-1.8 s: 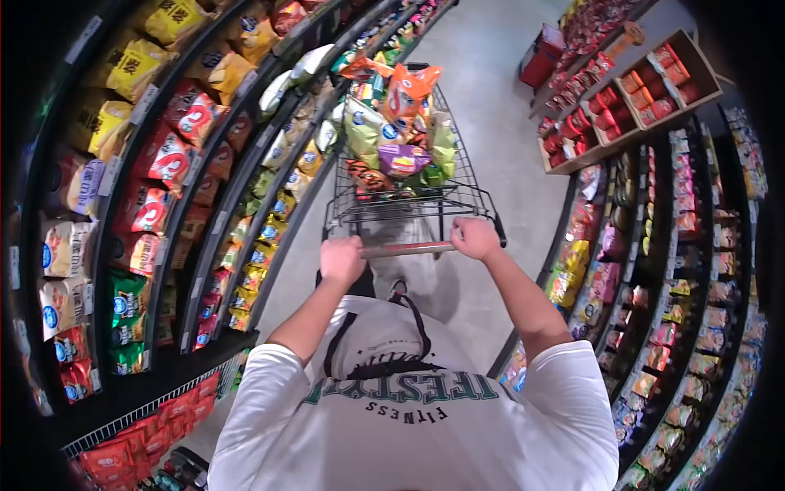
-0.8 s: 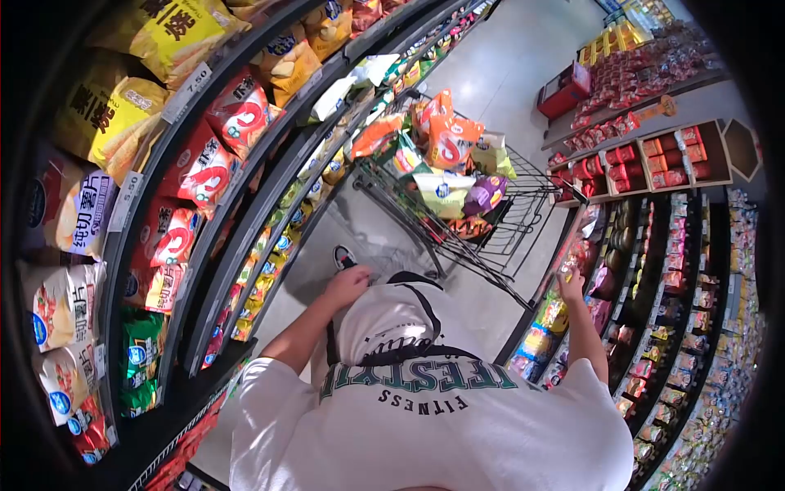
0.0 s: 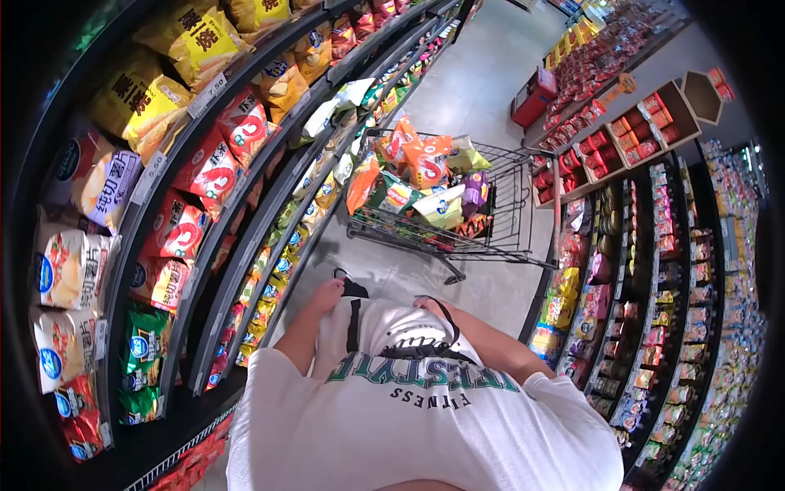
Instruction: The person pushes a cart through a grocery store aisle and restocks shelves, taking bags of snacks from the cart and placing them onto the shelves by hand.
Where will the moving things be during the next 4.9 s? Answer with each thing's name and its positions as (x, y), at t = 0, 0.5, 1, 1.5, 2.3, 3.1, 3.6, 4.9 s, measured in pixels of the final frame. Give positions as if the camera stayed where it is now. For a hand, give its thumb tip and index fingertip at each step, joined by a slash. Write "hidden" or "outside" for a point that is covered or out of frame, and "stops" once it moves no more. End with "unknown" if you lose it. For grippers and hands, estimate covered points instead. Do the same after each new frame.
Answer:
orange shrimp snack bag: (363, 184) (363, 184) (363, 184) (364, 184) (330, 171) (283, 163) (285, 154) (293, 149)
left hand: (341, 289)/(343, 286) (369, 353)/(367, 350) (368, 335)/(366, 329) (364, 212)/(339, 194) (320, 180)/(319, 170) (275, 168)/(267, 171) (271, 153)/(264, 158) (285, 267)/(285, 262)
right hand: (418, 312)/(415, 308) (474, 423)/(477, 426) (447, 372)/(446, 370) (454, 327)/(455, 326) (453, 260)/(451, 261) (447, 270)/(447, 273) (453, 282)/(454, 282) (433, 160)/(444, 158)

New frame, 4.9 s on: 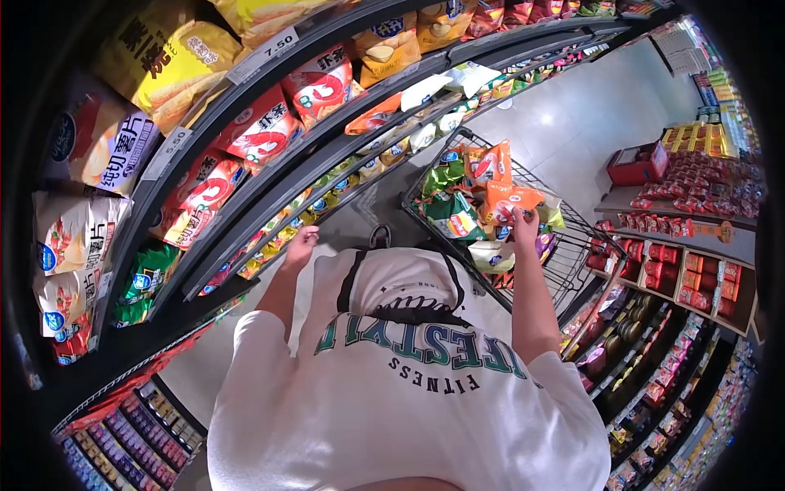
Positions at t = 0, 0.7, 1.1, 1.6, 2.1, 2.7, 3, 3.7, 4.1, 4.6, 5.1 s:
orange shrimp snack bag: (509, 203) (474, 203) (400, 219) (337, 178) (324, 159) (329, 146) stops
orange shrimp snack bag: (491, 166) (491, 166) (491, 166) (491, 166) (491, 166) (491, 166) (491, 166) (490, 166) (487, 167) (477, 169) (342, 234)
left hand: (315, 234)/(317, 228) (390, 221)/(373, 173) (388, 243)/(377, 199) (330, 193)/(323, 181) (316, 170)/(308, 161) (321, 148)/(312, 153) (316, 161)/(305, 159) (317, 258)/(310, 249) (325, 285)/(311, 276) (329, 279)/(318, 268) (333, 259)/(318, 204)
right hand: (515, 206)/(526, 206) (491, 217)/(497, 214) (421, 231)/(426, 235) (413, 247)/(427, 226) (422, 270)/(436, 252) (432, 280)/(437, 270) (434, 276)/(439, 264) (500, 179)/(512, 172) (491, 181)/(505, 171) (486, 180)/(491, 170) (359, 234)/(350, 220)

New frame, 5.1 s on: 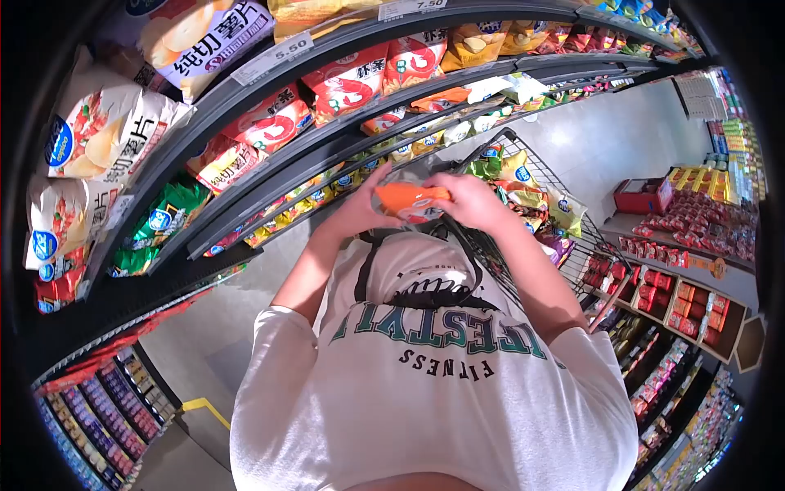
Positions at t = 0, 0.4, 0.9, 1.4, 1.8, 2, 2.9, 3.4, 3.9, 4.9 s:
orange shrimp snack bag: (412, 200) (368, 185) (348, 154) (340, 143) (341, 140) (336, 142) (337, 136) stops
pale green chip bag: (526, 251) (526, 251) (526, 251) (526, 251) (526, 251) (526, 251) (526, 251) (522, 250) (505, 248) (534, 251)
left hand: (402, 223)/(391, 166) (361, 200)/(366, 169) (335, 162)/(334, 141) (332, 144)/(326, 140) (328, 140)/(321, 136) (325, 142)/(320, 134) (316, 136)/(313, 134) (321, 168)/(317, 167) (339, 236)/(337, 230) (329, 315)/(328, 309)
right hand: (438, 202)/(430, 186) (392, 188)/(393, 155) (433, 248)/(438, 235) (439, 297)/(442, 285) (464, 316)/(465, 303) (470, 317)/(471, 304) (483, 302)/(483, 293) (532, 268)/(551, 247) (525, 260)/(533, 240) (545, 278)/(561, 266)

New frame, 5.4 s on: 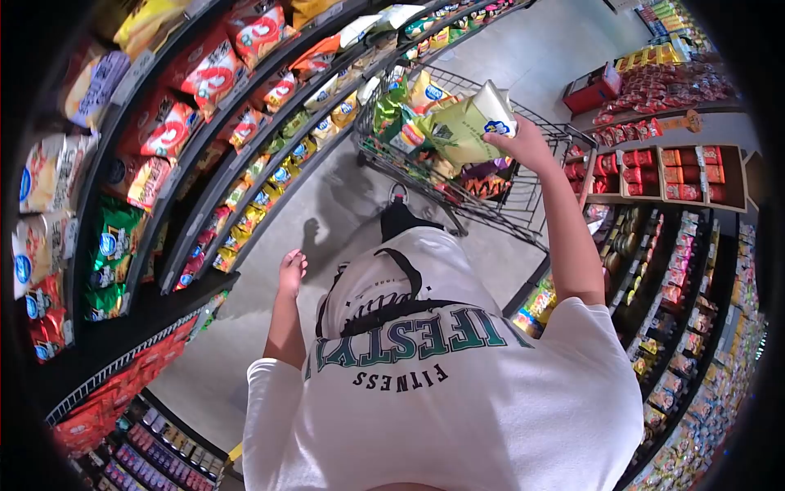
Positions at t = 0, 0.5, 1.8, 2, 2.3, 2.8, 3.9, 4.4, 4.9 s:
pale green chip bag: (470, 126) (450, 52) (395, 9) (382, 16) stops
pale green chip bag: (498, 115) (498, 115) (498, 115) (498, 115) (498, 115) (498, 115) (486, 92) (498, 86) (426, 50)
left hand: (299, 254)/(300, 249) (351, 76)/(346, 70) (390, 35)/(371, 24) (393, 23)/(377, 15) (385, 17)/(380, 11) (362, 26)/(354, 24) (348, 27)/(342, 39) (351, 34)/(342, 28) (352, 49)/(351, 40)
right hand: (488, 138)/(499, 129) (469, 55)/(473, 39) (414, 5)/outside (409, 3)/outside (406, 2)/outside outside (498, 61)/(507, 48) (513, 54)/(518, 57) (462, 20)/(462, 15)

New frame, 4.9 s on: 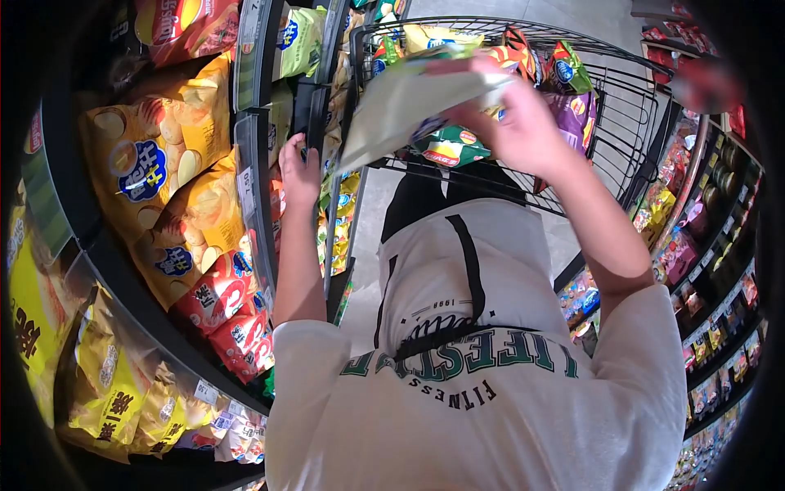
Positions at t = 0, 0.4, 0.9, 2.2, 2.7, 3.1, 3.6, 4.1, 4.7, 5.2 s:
black wire shopping cart: (497, 120) (497, 120) (497, 120) (497, 120) (497, 120) (497, 120) (521, 120) (549, 157) (581, 184) (604, 212)
pale green chip bag: (411, 108) (300, 137) (286, 136) (284, 125) stops
left hand: (312, 151)/(300, 136) (318, 158)/(303, 137) (308, 138)/(290, 130) (284, 174)/(301, 169) (399, 238)/(407, 236) (397, 283)/(400, 278) (456, 320)/(458, 315) (497, 327)/(496, 322) (515, 336)/(514, 331) (481, 318)/(480, 312)
right hand: (445, 112)/(437, 76) (311, 119)/(302, 106) (278, 112)/(280, 102) (449, 224)/(440, 214) (489, 217)/(481, 210) (555, 235)/(551, 228) (622, 259)/(635, 245) (618, 287)/(625, 274) (632, 304)/(640, 293) (591, 324)/(592, 319)

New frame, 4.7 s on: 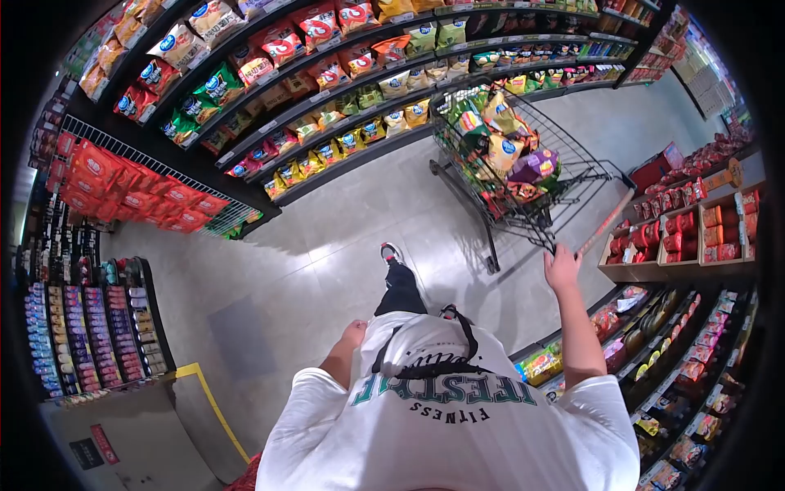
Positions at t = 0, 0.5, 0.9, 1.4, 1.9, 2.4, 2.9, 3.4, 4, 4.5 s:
black wire shopping cart: (518, 166) (529, 193) stops
left hand: (364, 321)/(365, 322) (352, 265)/(353, 268) (340, 179)/(342, 182) (383, 64)/(382, 62) (376, 48)/(374, 44) (380, 52)/(372, 42) (380, 43)/(376, 43) (375, 46)/(372, 48) (385, 63)/(378, 63) (326, 194)/(329, 202)
right hand: (547, 254)/(557, 245) (495, 246)/(500, 229) (405, 135)/(407, 126) (390, 53)/(393, 46) (376, 47)/(378, 43) (390, 43)/(400, 38) (394, 35)/(395, 38) (392, 35)/(395, 43) (398, 82)/(403, 82) (431, 167)/(436, 170)

